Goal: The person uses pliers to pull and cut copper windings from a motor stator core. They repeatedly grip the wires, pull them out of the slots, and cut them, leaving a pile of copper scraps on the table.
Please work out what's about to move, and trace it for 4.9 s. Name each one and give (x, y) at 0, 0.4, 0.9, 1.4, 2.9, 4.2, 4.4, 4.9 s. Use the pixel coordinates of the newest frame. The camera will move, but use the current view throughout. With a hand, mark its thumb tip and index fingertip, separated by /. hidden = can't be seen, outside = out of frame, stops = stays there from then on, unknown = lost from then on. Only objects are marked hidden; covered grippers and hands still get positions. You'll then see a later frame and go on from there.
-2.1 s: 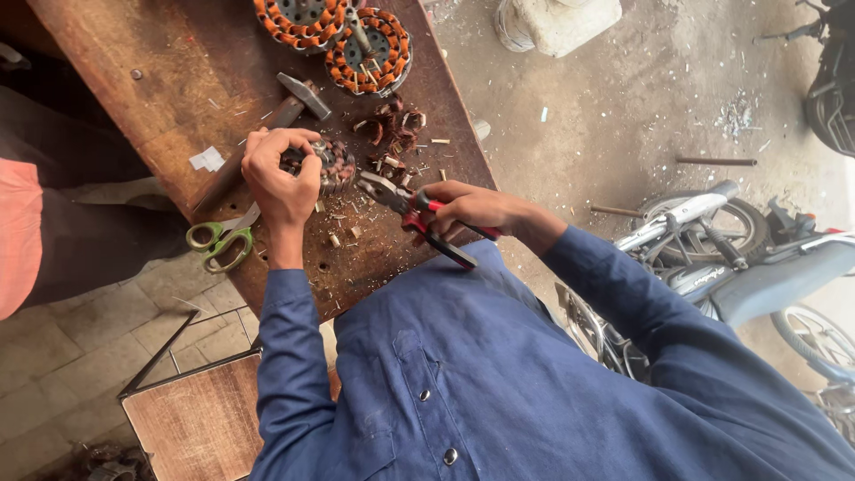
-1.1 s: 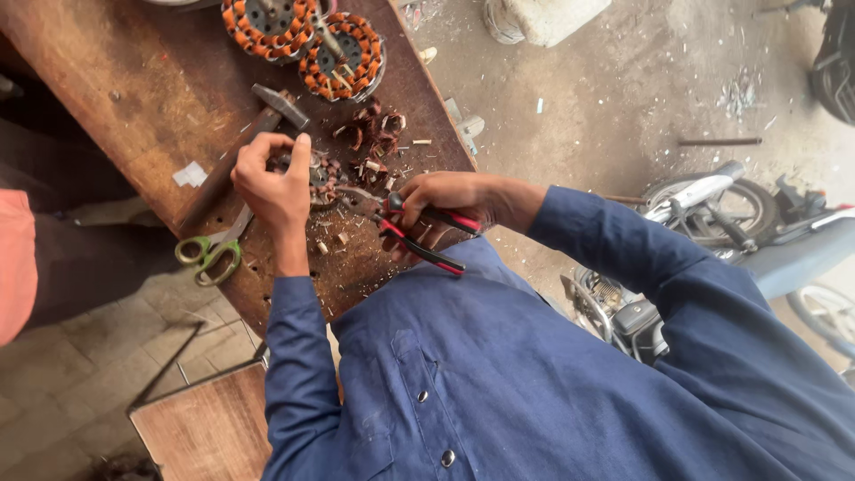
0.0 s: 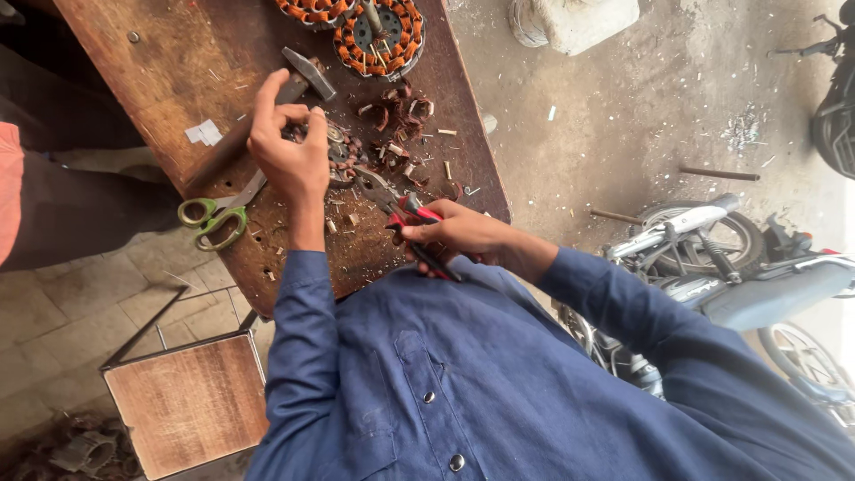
red and black pliers: (403, 214) (391, 201) (393, 209) (402, 207) (407, 210) (407, 186) (390, 194) (391, 208)
stator core with dark burnt windings: (325, 152) (320, 138) (322, 146) (329, 149) (323, 151) (310, 152) (302, 151) (309, 159)
left hand: (316, 99)/(284, 54) (305, 78)/(294, 52) (314, 93)/(308, 89) (318, 93)/(312, 97) (322, 109)/(305, 95) (294, 106)/(276, 95) (291, 105)/(273, 94) (311, 121)/(297, 103)
right hand: (404, 232)/(407, 243) (401, 213)/(384, 231) (418, 224)/(379, 227) (420, 227)/(384, 223) (407, 238)/(401, 231) (408, 210)/(415, 216) (395, 226)/(395, 225) (401, 233)/(407, 240)

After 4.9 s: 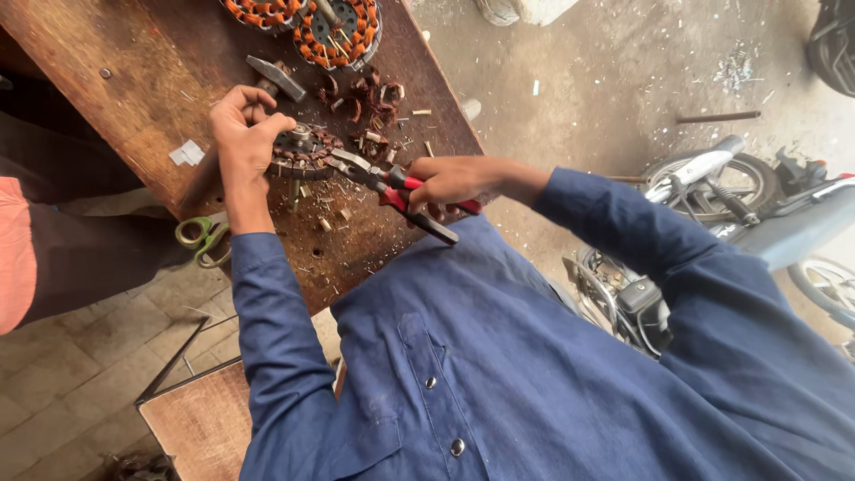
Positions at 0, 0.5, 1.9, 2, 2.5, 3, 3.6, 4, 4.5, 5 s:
red and black pliers: (393, 186) (397, 185) (381, 211) (378, 214) (376, 199) (382, 195) (376, 188) (381, 191) (382, 201) (375, 185)
left hand: (294, 108)/(278, 90) (315, 97)/(292, 92) (270, 110)/(266, 89) (269, 109)/(263, 92) (265, 101)/(259, 76) (276, 108)/(267, 86) (261, 96)/(259, 78) (265, 100)/(261, 88) (267, 106)/(262, 97) (274, 102)/(261, 90)
right hand: (407, 210)/(415, 217) (399, 194)/(406, 225) (383, 224)/(374, 235) (385, 227)/(371, 236) (387, 205)/(362, 220) (386, 197)/(373, 211) (395, 188)/(349, 203) (407, 197)/(358, 207) (390, 220)/(369, 220) (387, 195)/(360, 197)

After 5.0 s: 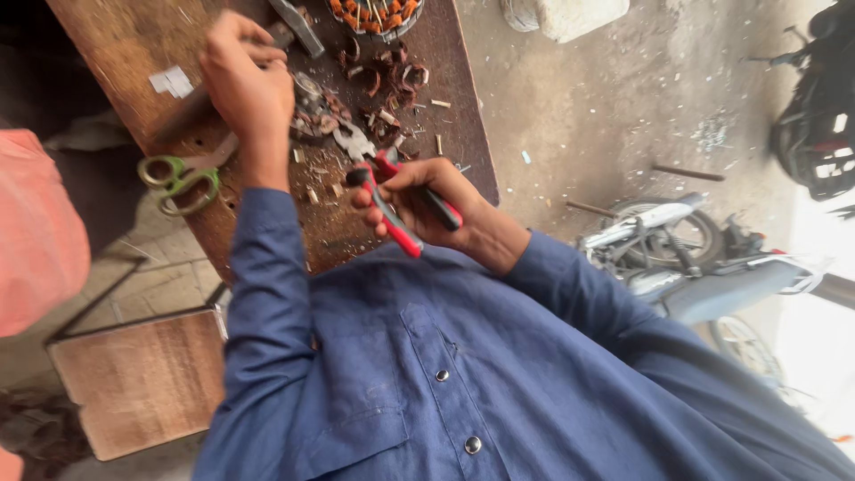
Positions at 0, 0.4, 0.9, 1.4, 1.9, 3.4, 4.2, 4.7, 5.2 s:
red and black pliers: (373, 171) (377, 182) (379, 188) (366, 189) (361, 190) (367, 180) (379, 186) (372, 178) (386, 177)
left hand: (275, 50)/(264, 34) (268, 56)/(258, 44) (287, 83)/(261, 63) (294, 133)/(267, 104) (290, 140)/(263, 109) (300, 120)/(280, 107) (300, 95)/(306, 87) (294, 98)/(296, 88) (305, 91)/(312, 85)
right hand: (384, 184)/(353, 180) (409, 208)/(361, 190) (399, 209)/(360, 195) (392, 214)/(342, 194) (387, 216)/(335, 194) (386, 197)/(323, 194) (369, 209)/(361, 206) (368, 208)/(366, 201) (395, 196)/(363, 201)

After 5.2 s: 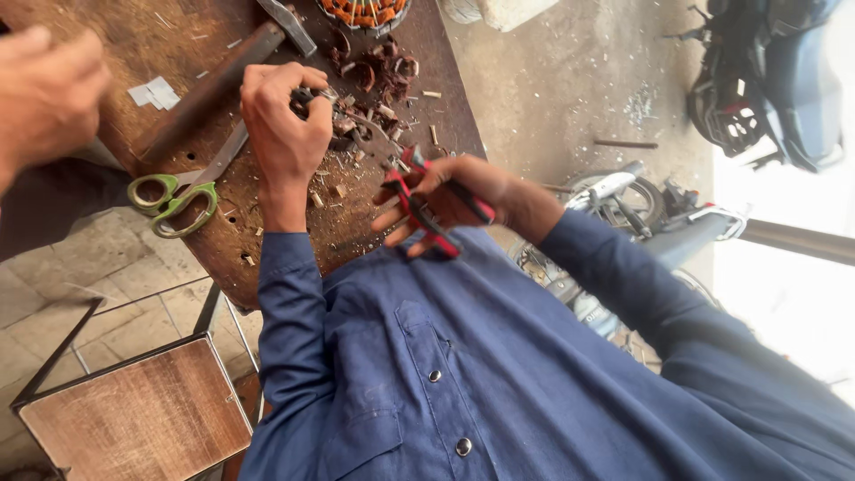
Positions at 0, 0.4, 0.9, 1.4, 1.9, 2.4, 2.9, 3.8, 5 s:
red and black pliers: (406, 172) (399, 186) (400, 186) (389, 179) (385, 170) (394, 162) (383, 162) (371, 178) (387, 160)
stator core with dark burnt windings: (322, 115) (326, 114) (317, 106) (305, 94) (302, 100) (300, 97) (296, 101) (285, 93) (289, 91)
left hand: (313, 96)/(320, 90) (312, 96)/(324, 91) (308, 76)/(308, 54) (293, 72)/(286, 38) (283, 81)/(287, 63) (281, 64)/(283, 57) (282, 55)/(277, 36) (275, 54)/(280, 29) (266, 57)/(244, 31)
right hand: (419, 189)/(383, 199) (424, 198)/(375, 217) (420, 199)/(391, 210) (383, 203)/(378, 206) (403, 195)/(386, 193) (423, 188)/(419, 191) (400, 194)/(405, 197) (371, 174)/(336, 187) (413, 187)/(412, 185)

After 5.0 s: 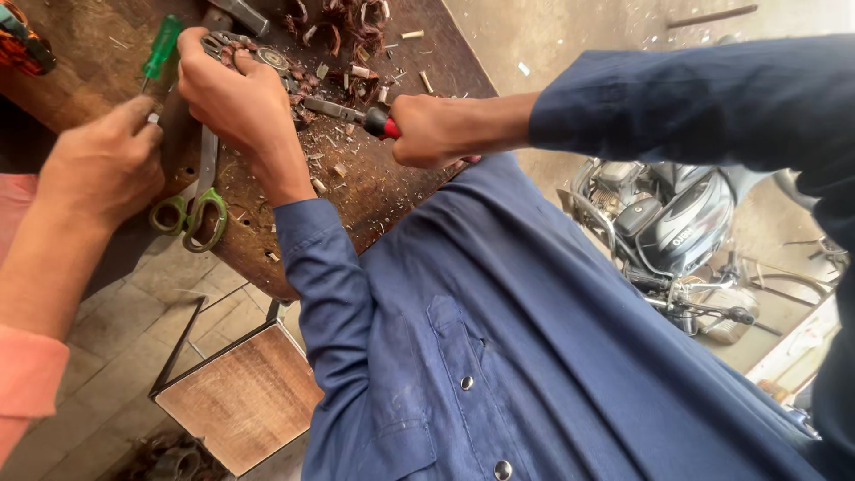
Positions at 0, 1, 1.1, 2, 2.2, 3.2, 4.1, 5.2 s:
red and black pliers: (379, 123) (397, 129) (410, 129) (418, 132) (417, 127) (398, 146) (405, 152) (387, 155)
stator core with dark burnt windings: (266, 75) (281, 72) (289, 84) (313, 61) (313, 56) (287, 77) (277, 76) (282, 66)
left hand: (232, 45)/(201, 25) (247, 26)/(228, 24) (256, 23)/(234, 55) (317, 39)/(268, 17) (328, 60)/(283, 47) outside outside outside
right hand: (413, 145)/(415, 143) (400, 164)/(395, 162) (417, 166)/(399, 154) (423, 154)/(413, 164) (421, 147)/(400, 157) (381, 159)/(390, 178) (423, 173)/(387, 170) (375, 147)/(373, 181)

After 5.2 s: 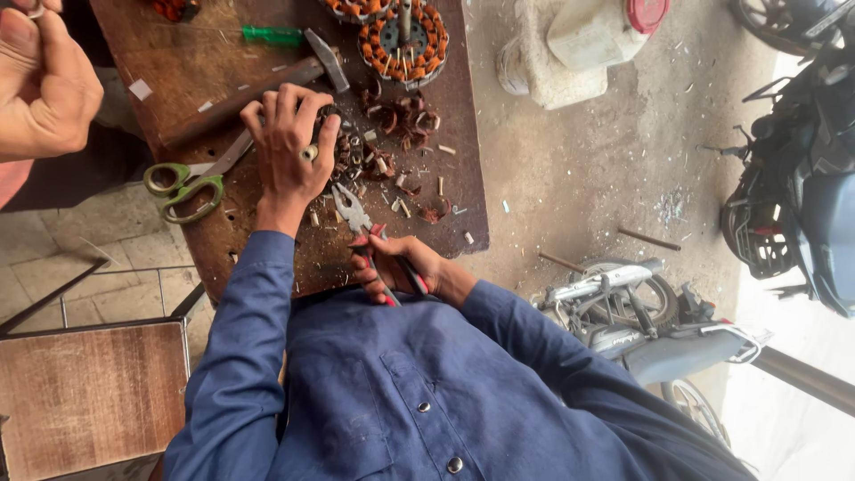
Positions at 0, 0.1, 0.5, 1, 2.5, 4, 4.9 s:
red and black pliers: (369, 239) (367, 238) (362, 232) (363, 232) (359, 227) (337, 234) (406, 206)
left hand: (355, 84)/(341, 74) (352, 81)/(339, 70) (350, 79)/(338, 66) (337, 73)/(330, 60) (359, 80)/(336, 50) (346, 70)/(319, 50) (285, 82)/(306, 65)
right hand: (362, 228)/(346, 254) (356, 234)/(341, 253) (359, 221)/(326, 241) (342, 224)/(338, 250) (340, 225)/(331, 246) (328, 225)/(292, 254) (371, 216)/(376, 199)

